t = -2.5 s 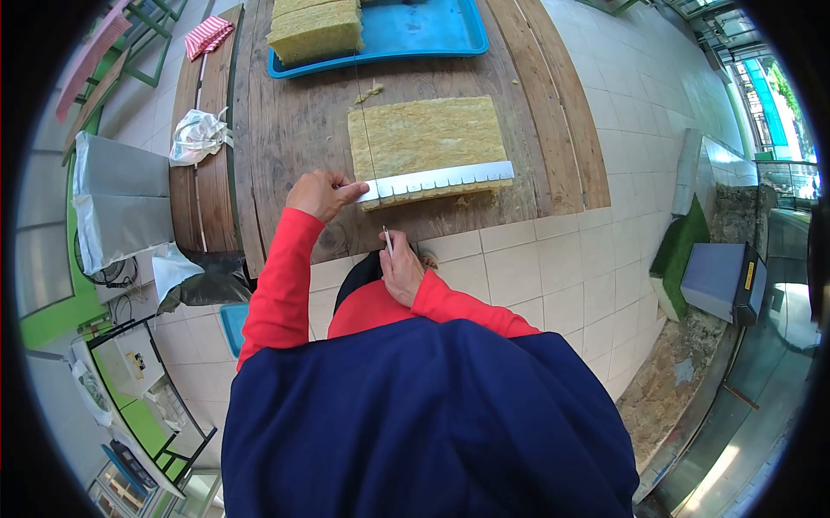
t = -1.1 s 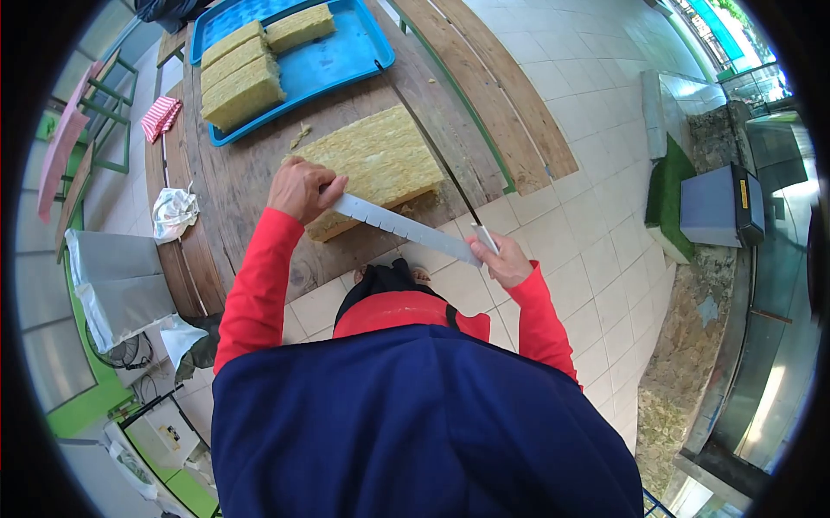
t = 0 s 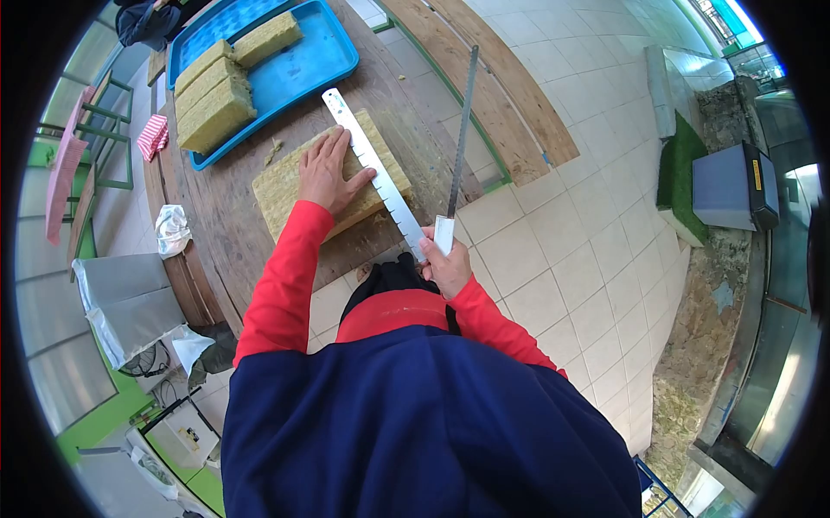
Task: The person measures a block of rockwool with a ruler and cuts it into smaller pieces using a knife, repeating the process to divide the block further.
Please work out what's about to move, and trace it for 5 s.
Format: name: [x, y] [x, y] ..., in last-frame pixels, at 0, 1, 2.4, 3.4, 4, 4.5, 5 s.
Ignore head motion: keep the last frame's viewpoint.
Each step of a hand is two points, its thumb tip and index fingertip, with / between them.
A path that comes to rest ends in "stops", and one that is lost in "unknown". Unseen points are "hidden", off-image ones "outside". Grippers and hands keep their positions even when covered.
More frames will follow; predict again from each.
notched metal ruler: [376, 172] [376, 173] [368, 163] [362, 146] stops
long knife with white handle: [460, 149] [458, 152] [424, 149] [438, 135] [435, 136] [422, 146] [407, 204]
left hand: [371, 171]/[346, 131] [384, 197]/[345, 130] [382, 197]/[345, 131] unknown
right hand: [423, 240]/[419, 234] [421, 241]/[418, 233] [416, 237]/[416, 229] [407, 217]/[409, 204] [408, 218]/[409, 206] [416, 223]/[415, 213] [445, 278]/[441, 246]

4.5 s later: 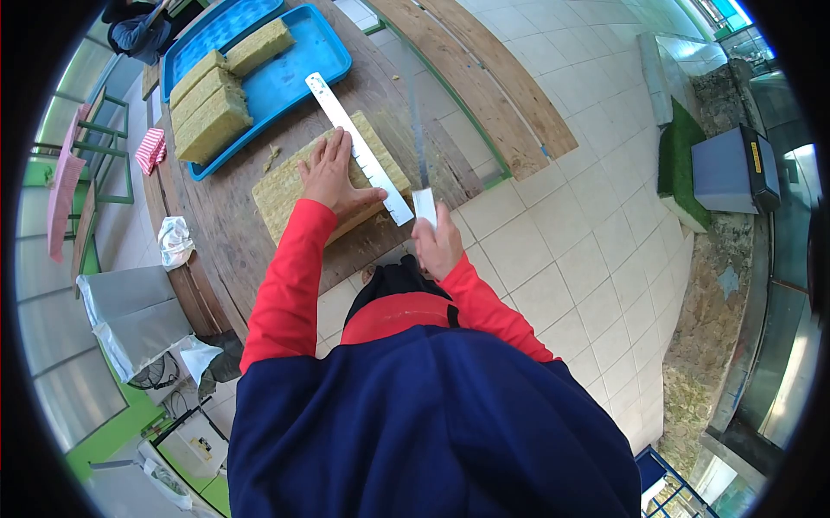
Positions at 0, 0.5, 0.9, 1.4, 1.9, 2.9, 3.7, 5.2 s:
long knife with white handle: [419, 145] [407, 203] [407, 203] [405, 203] [391, 182] [380, 167] [393, 193] [408, 222]
right hand: [417, 222]/[416, 212] [449, 275]/[444, 243] [449, 274]/[445, 240] [446, 265]/[448, 256] [436, 248]/[439, 243] [416, 224]/[418, 220] [430, 242]/[428, 247] [448, 278]/[451, 274]

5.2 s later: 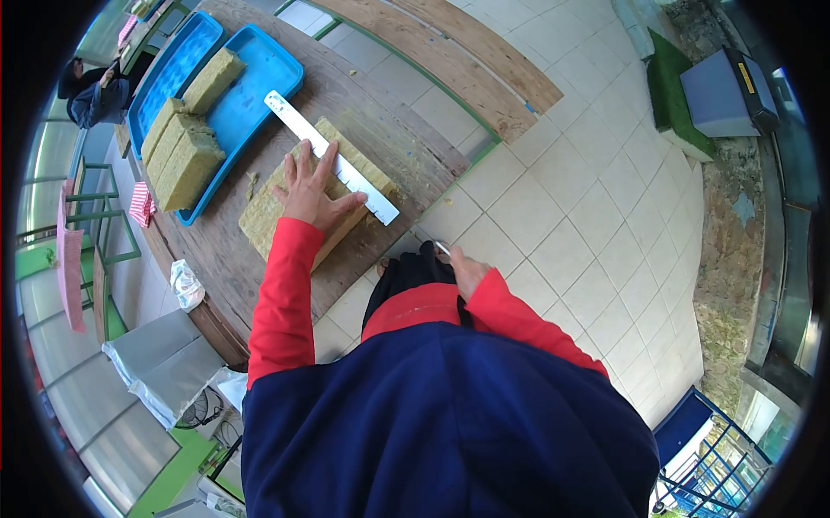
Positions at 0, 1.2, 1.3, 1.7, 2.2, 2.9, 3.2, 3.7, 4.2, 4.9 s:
notched metal ruler: hidden [330, 156] [330, 155] [324, 153] [316, 166] stops
long knife with white handle: [399, 215] [386, 150] [386, 136] [398, 121] [383, 131] [387, 129] [388, 128] [372, 201] [377, 206] [378, 205]
right hand: [452, 263]/[455, 258] [414, 233]/[422, 223] [403, 221]/[408, 214] [393, 207]/[393, 197] [384, 219]/[381, 208] [382, 220]/[379, 209] [382, 219]/[380, 209] [431, 262]/[420, 236] [438, 269]/[426, 243] [436, 267]/[433, 255]

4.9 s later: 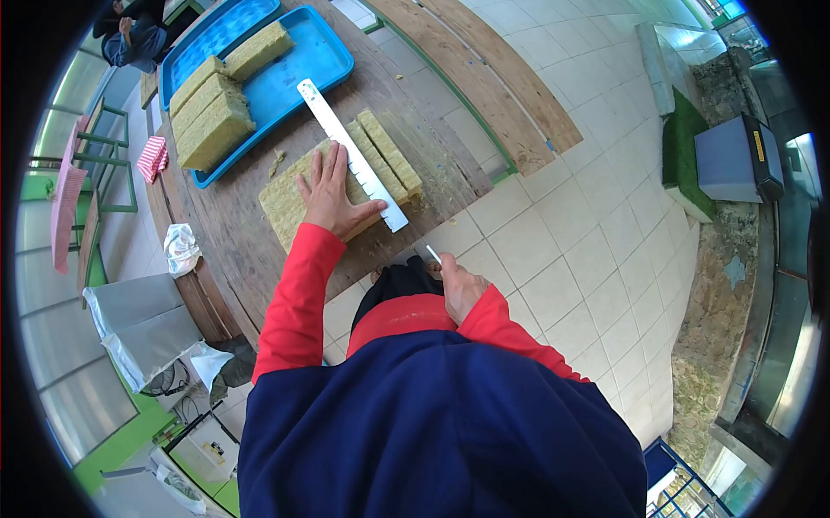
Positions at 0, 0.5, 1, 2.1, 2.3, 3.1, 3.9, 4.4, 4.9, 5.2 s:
long knife with white handle: [402, 208] [384, 184] [378, 176] [375, 175] [391, 197] [390, 194] [413, 230] [412, 231] [423, 242] [406, 215]
right hand: [447, 278]/[446, 266] [431, 251]/[432, 243] [422, 239]/[427, 235] [414, 230]/[417, 226] [434, 259]/[437, 256] [431, 253]/[435, 249] [453, 286]/[460, 283] [453, 287]/[458, 284] [463, 296]/[468, 291] [443, 270]/[449, 266]

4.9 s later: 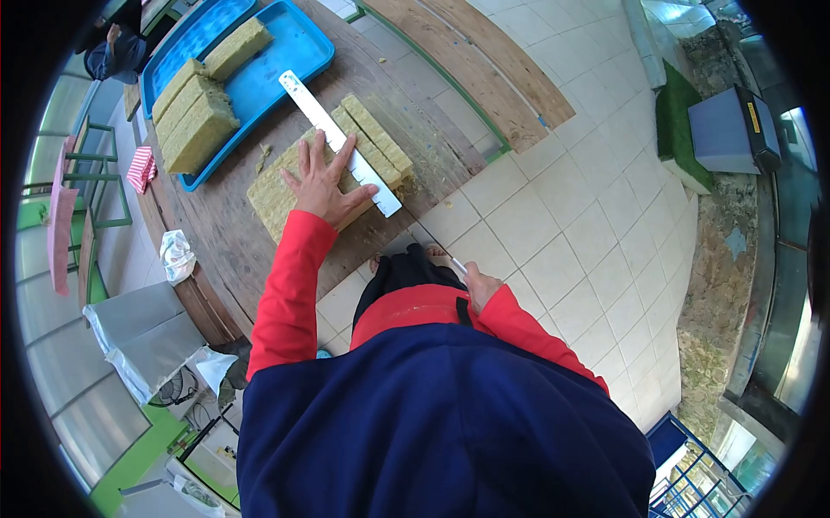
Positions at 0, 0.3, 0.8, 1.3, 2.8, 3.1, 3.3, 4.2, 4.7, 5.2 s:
long knife with white handle: [419, 225] [399, 199] [387, 183] [393, 122] [399, 122] [398, 124] [397, 123] [395, 127] [381, 198] [384, 203]
right hand: [464, 278]/[468, 273] [441, 253]/[447, 248] [431, 245]/[434, 238] [400, 207]/[400, 199] [388, 214]/[386, 203] [388, 213]/[386, 204] [388, 213]/[386, 204] [394, 217]/[390, 206] [431, 270]/[424, 237] [435, 274]/[428, 244]

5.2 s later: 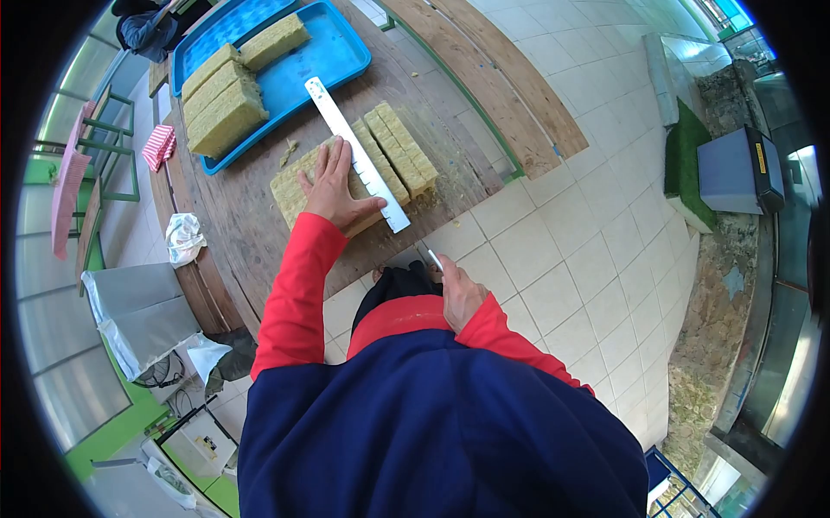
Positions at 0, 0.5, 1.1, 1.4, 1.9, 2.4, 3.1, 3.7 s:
long knife with white handle: [405, 211] [391, 192] [399, 210] [384, 182] [377, 175] [379, 179] [390, 197] [413, 233]
right hand: [446, 284]/[442, 255] [432, 255]/[438, 252] [438, 271]/[442, 267] [424, 250]/[429, 246] [412, 231]/[416, 228] [416, 237]/[420, 237] [429, 258]/[435, 253] [448, 288]/[453, 283]

